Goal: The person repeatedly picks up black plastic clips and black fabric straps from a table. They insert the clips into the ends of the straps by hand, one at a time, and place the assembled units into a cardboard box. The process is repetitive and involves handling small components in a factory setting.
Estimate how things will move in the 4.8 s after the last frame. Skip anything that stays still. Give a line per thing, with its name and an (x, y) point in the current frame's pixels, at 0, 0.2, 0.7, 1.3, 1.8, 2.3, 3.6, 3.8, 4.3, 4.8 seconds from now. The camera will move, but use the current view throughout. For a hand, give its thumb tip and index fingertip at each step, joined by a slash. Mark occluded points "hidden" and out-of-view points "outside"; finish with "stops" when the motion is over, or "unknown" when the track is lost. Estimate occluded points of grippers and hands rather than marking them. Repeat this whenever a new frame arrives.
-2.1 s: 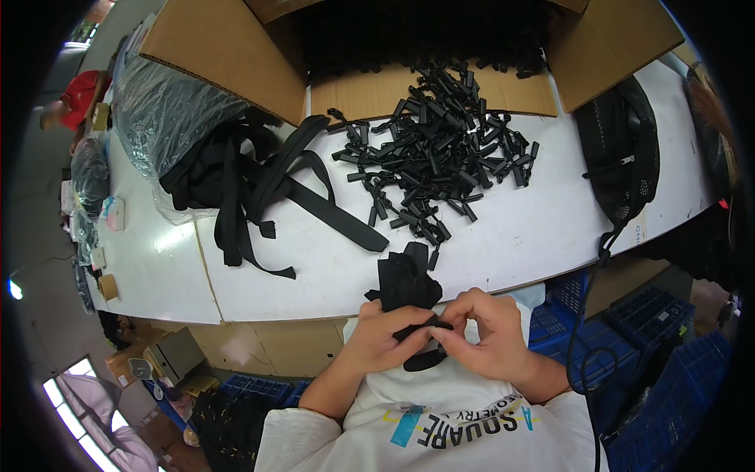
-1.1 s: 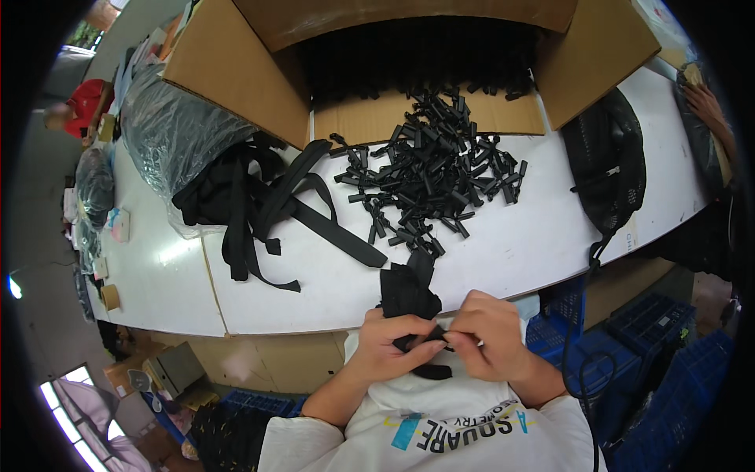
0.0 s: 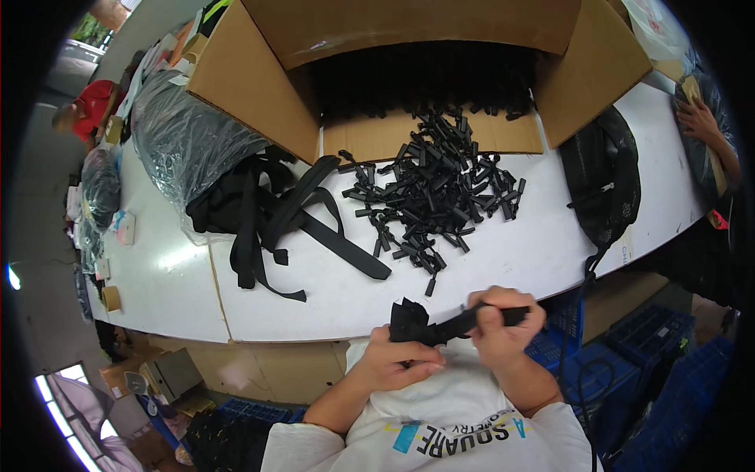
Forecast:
bundle of black fabric straps: (408, 327) (357, 323) (416, 355) (386, 337) (362, 333) (362, 312) (408, 304) (408, 304) (411, 306) (400, 302)
black straps with clips: (472, 319) (528, 319) (458, 347) (458, 343) (455, 255) (479, 261) (504, 320) (503, 318) (499, 321) (487, 330)
black plastic zipper clip: hidden hidden hidden hidden hidden (456, 242) (455, 302) (453, 301) (457, 299) (459, 292)
left hand: (438, 366)/(437, 361) (388, 355)/(388, 349) (450, 387)/(433, 365) (422, 349)/(430, 348) (399, 349)/(385, 359) (400, 334)/(388, 340) (442, 326)/(449, 316) (442, 326)/(449, 316) (442, 328)/(446, 319) (446, 327)/(441, 312)
right hand: (483, 306)/(484, 301) (586, 316)/(568, 303) (439, 370)/(445, 363) (438, 340)/(445, 344) (439, 247)/(436, 218) (455, 244)/(467, 240) (468, 322)/(469, 313) (468, 322)/(468, 313) (464, 325)/(463, 315) (458, 325)/(454, 318)

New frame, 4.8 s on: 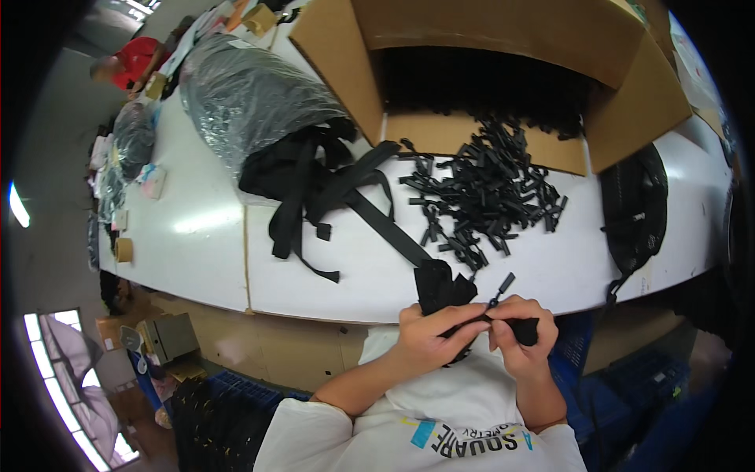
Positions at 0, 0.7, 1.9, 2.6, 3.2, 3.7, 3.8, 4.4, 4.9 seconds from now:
bundle of black fabric straps: (442, 293) (412, 305) (417, 335) (426, 346) (422, 340) (419, 339) (420, 338) (412, 327) (426, 331)
black straps with clips: (521, 330) (496, 330) (500, 374) (496, 372) (496, 372) (498, 371) (496, 371) (501, 375) (503, 380)
black plastic zipper clip: (501, 290) (481, 294) (490, 330) (487, 323) (486, 325) (485, 325) (485, 322) (486, 323) hidden
left hand: (482, 324)/(480, 307) (457, 322)/(458, 312) (464, 354)/(459, 346) (453, 355)/(459, 334) (456, 345)/(456, 331) (454, 344)/(452, 335) (455, 344)/(451, 337) (460, 346)/(461, 338) (457, 354)/(457, 349)
right hand: (494, 323)/(493, 315) (468, 325)/(471, 320) (476, 359)/(482, 341) (474, 356)/(480, 340) (475, 355)/(481, 339) (473, 356)/(479, 339) (473, 355)/(479, 338) (472, 354)/(479, 343) (464, 364)/(479, 347)

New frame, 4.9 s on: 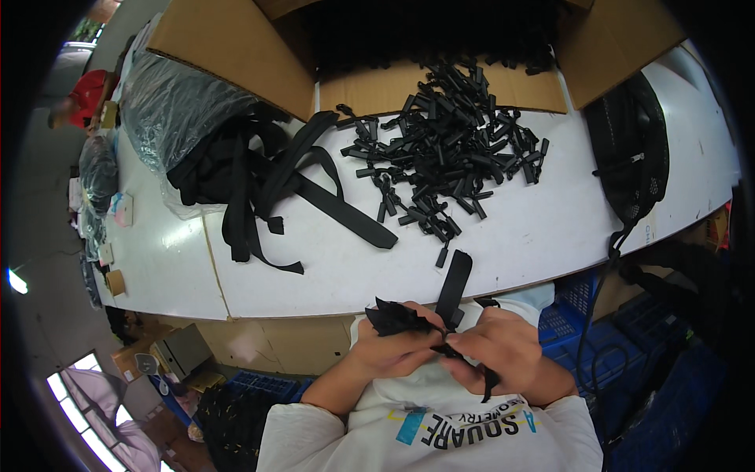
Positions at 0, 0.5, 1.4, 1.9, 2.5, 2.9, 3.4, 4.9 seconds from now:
bundle of black fabric straps: (399, 319) (400, 319) (402, 311) (407, 308) (419, 304) (417, 299) (394, 291) (317, 296)
black straps with clips: (490, 373) (487, 373) (487, 353) (494, 357) (497, 341) (498, 322) (502, 345) (540, 312)
left hand: (439, 340)/(436, 337) (440, 338)/(429, 339) (445, 334)/(438, 330) (443, 333)/(442, 326) (445, 340)/(447, 328) (447, 344)/(446, 334) (446, 334)/(447, 313) (384, 332)/(378, 317)
right hand: (443, 355)/(456, 339) (443, 352)/(452, 339) (446, 340)/(454, 330) (450, 339)/(456, 329) (449, 339)/(459, 327) (452, 335)/(467, 325) (454, 343)/(462, 331) (590, 336)/(580, 320)

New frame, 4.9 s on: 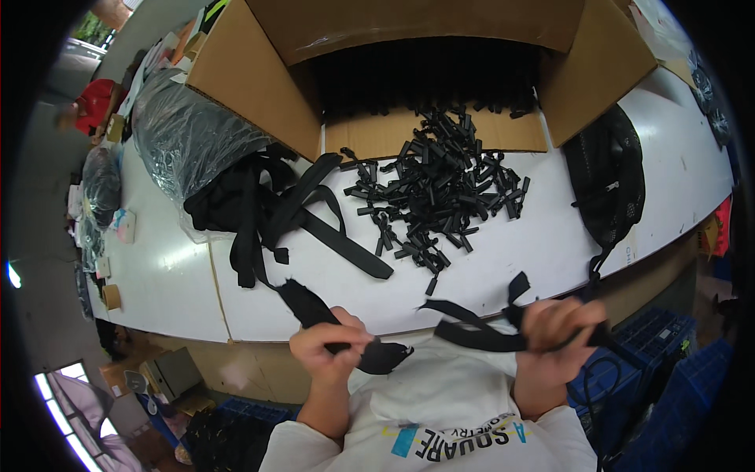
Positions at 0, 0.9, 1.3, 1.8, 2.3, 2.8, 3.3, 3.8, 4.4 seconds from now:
bundle of black fabric straps: (321, 321) (388, 327) (396, 317) (383, 315) (374, 286) (381, 315) (389, 320) (393, 336) (411, 336)
black straps with clips: (519, 328) (477, 331) (554, 245) (541, 247) (544, 255) (558, 268) (505, 326) (493, 328) (497, 330)
black plastic zipper clip: (525, 189) (525, 189) (525, 189) (530, 216) (535, 245) (538, 276) (477, 362) (470, 379) (469, 369)
left hand: (382, 353)/(376, 340) (424, 352)/(430, 344) (426, 343)/(431, 336) (418, 338)/(406, 335) (415, 325)/(406, 324) (422, 330)/(414, 328) (425, 339)/(432, 329) (429, 343)/(438, 338) (436, 343)/(448, 336)
right hand: (566, 344)/(556, 333) (443, 337)/(449, 342) (512, 226)/(529, 208) (507, 229)/(518, 220) (505, 242)/(513, 230) (520, 265)/(526, 260) (478, 333)/(476, 323) (468, 333)/(460, 335) (465, 334)/(465, 330)

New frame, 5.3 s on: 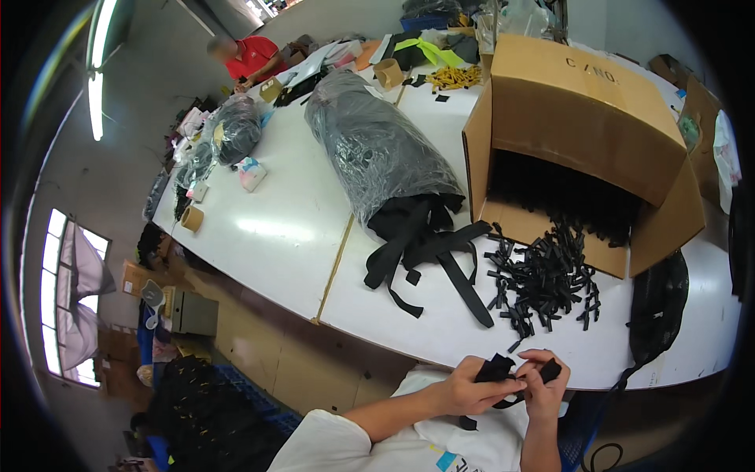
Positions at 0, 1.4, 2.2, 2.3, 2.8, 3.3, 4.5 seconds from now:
bundle of black fabric straps: (494, 373) (477, 364) (479, 363) (479, 365) (485, 362) stops
black straps with clips: (547, 372) (538, 405) stops
left hand: (507, 391)/(522, 384) (501, 386)/(514, 384) (496, 389)/(508, 386) stops
right hand: (527, 369)/(525, 358) (514, 399)/(525, 385) (506, 400)/(521, 390) (505, 400)/(520, 391) (507, 394)/(523, 385) stops

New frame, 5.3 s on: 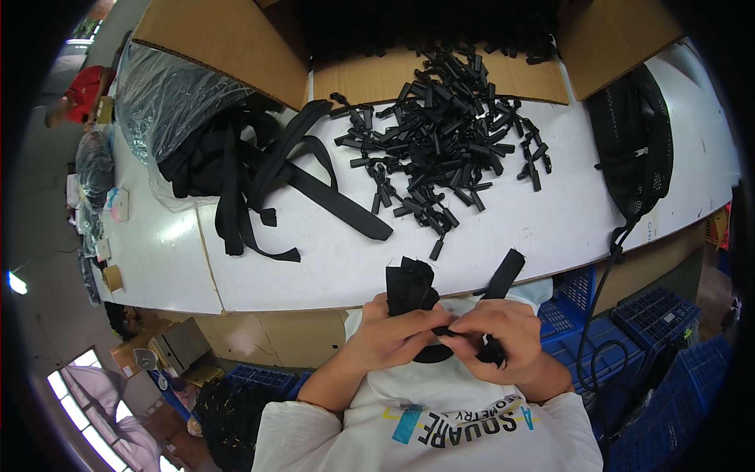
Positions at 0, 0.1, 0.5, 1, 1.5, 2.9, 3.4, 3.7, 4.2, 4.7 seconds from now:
bundle of black fabric straps: (410, 290) (408, 291) (417, 284) (412, 273) (432, 283) (310, 273) (434, 332) (427, 360) (389, 299) (377, 291)
black straps with clips: (492, 337) (491, 338) (499, 325) (495, 327) (509, 327) (543, 350) (514, 340) (488, 346) (502, 323) (570, 193)
left hand: (434, 325)/(449, 314) (436, 324)/(448, 314) (436, 329)/(440, 316) (446, 329)/(445, 314) (455, 337)/(457, 323) (295, 269)/(328, 253) (456, 396)/(454, 348) (463, 387)/(437, 370) (439, 335)/(436, 329) (425, 327)/(415, 324)
right hand: (445, 338)/(459, 327) (446, 338)/(459, 327) (451, 328)/(464, 317) (461, 316)/(465, 311) (469, 324)/(477, 314) (544, 367)/(536, 358) (472, 393)/(480, 378) (459, 377)/(460, 365) (463, 331)/(469, 329) (541, 176)/(559, 163)

